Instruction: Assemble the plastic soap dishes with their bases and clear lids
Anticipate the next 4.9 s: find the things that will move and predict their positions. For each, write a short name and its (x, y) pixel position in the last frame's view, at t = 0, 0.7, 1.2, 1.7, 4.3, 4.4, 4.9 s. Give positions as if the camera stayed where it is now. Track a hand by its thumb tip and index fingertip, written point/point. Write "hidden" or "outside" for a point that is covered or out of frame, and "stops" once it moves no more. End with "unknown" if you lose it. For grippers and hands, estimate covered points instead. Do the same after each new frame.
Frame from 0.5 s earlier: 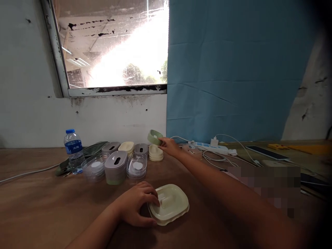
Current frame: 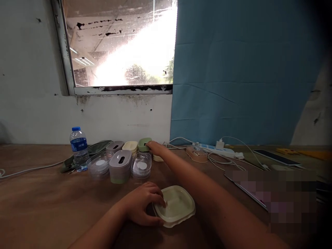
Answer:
cream soap dish base: (175, 205) (174, 204) (176, 203) (173, 190) (158, 149) stops
left hand: (163, 227)/(168, 209) (162, 227)/(168, 209) (155, 212)/(166, 210) (165, 204)/(171, 196) (143, 177)/(144, 168) (143, 177)/(144, 169) (143, 180)/(147, 171)
right hand: (145, 150)/(143, 147) (145, 151)/(144, 147) (164, 166)/(160, 165) (180, 208)/(173, 198) (147, 149)/(146, 145) (147, 149)/(146, 146) (181, 148)/(185, 141)

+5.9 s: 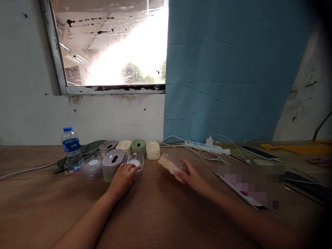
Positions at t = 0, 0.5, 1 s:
pink soap dish with clear lid: (172, 165) (167, 193) (165, 201)
left hand: (129, 177)/(141, 168) (148, 194)/(153, 180) (149, 220)/(154, 180)
right hand: (177, 170)/(178, 157) (175, 211)/(165, 180) (178, 219)/(168, 178)

